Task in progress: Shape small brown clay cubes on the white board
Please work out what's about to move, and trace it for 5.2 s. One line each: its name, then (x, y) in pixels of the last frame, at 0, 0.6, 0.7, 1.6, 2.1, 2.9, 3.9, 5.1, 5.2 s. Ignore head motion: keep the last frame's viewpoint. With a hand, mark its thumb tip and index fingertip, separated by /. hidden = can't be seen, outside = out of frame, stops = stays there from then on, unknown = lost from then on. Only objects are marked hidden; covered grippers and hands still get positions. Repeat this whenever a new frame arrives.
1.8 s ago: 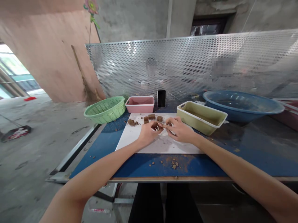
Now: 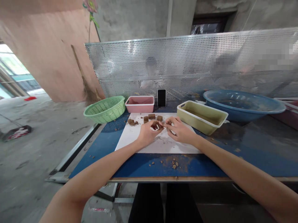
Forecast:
brown clay cube: (160, 126) (162, 124) (163, 125) (165, 127) (166, 128) (166, 128) (166, 127) (162, 125) (163, 125)
left hand: (163, 128)/(161, 125) (166, 127)/(164, 125) (165, 126)/(165, 124) (165, 128)/(166, 127) (167, 130)/(166, 128) (166, 129)/(166, 129) (166, 128)/(165, 128) (163, 126)/(161, 123) (163, 125)/(161, 124)
right hand: (168, 130)/(158, 123) (165, 129)/(161, 122) (164, 130)/(162, 123) (164, 130)/(162, 129) (164, 130)/(162, 129) (163, 131)/(159, 124) (164, 130)/(159, 122) (163, 128)/(162, 122) (163, 128)/(162, 122)

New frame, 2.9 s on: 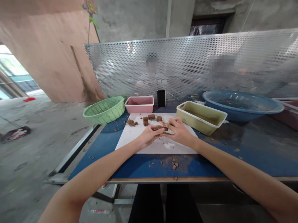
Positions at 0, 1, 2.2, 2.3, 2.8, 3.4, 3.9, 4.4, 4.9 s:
left hand: (166, 130)/(166, 129) (165, 128)/(165, 128) (163, 127)/(160, 123) (162, 126)/(160, 124) (161, 126)/(158, 123) (164, 129)/(161, 126) (164, 130)/(162, 127) (163, 129)/(160, 127) (164, 129)/(161, 124)
right hand: (162, 132)/(159, 124) (163, 130)/(159, 122) (163, 128)/(161, 122) (163, 129)/(161, 123) (166, 124)/(164, 125) (167, 124)/(167, 128) (166, 126)/(166, 130) (166, 127)/(168, 132) (162, 134)/(160, 126)

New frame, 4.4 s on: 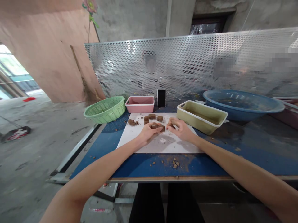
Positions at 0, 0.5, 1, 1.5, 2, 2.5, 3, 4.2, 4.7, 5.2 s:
left hand: (164, 128)/(161, 126) (165, 128)/(162, 124) (165, 130)/(163, 123) (166, 130)/(163, 123) (164, 127)/(164, 122) (166, 130)/(164, 121) (166, 131)/(164, 126) (166, 130)/(164, 124) (168, 134)/(165, 124) (165, 130)/(164, 124)
right hand: (167, 126)/(169, 131) (163, 134)/(161, 125) (163, 133)/(160, 129) (162, 135)/(159, 127) (165, 127)/(164, 121) (166, 125)/(166, 120) (167, 124)/(167, 126) (166, 124)/(165, 127) (163, 127)/(165, 131) (163, 127)/(163, 130)

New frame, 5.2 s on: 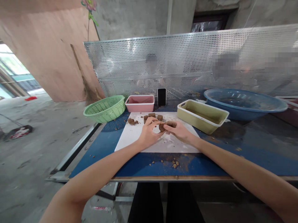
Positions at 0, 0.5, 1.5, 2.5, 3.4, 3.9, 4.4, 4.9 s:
right hand: (163, 126)/(163, 130) (163, 127)/(164, 131) (163, 127)/(163, 130) (164, 126)/(164, 131) (163, 128)/(164, 133) (166, 122)/(166, 128) (164, 126)/(167, 133) (164, 124)/(164, 131)

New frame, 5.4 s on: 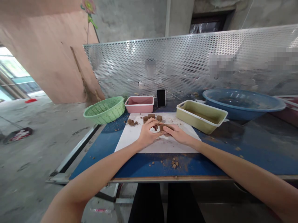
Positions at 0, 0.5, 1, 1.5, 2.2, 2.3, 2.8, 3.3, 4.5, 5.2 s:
right hand: (162, 127)/(164, 134) (162, 129)/(167, 135) (162, 130)/(165, 136) (161, 131)/(165, 136) (163, 128)/(166, 133) (163, 128)/(167, 134) (166, 122)/(169, 130) (163, 126)/(163, 131) (164, 125)/(170, 132) (163, 128)/(168, 134)

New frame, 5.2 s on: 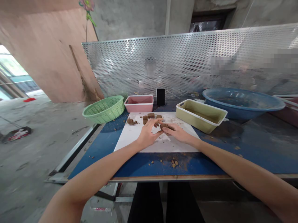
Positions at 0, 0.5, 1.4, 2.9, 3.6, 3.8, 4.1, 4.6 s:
right hand: (162, 127)/(167, 133) (163, 126)/(168, 133) (163, 126)/(164, 134) (163, 128)/(158, 133) (164, 124)/(164, 132) (164, 124)/(164, 132) (163, 125)/(166, 133) (161, 128)/(163, 134)

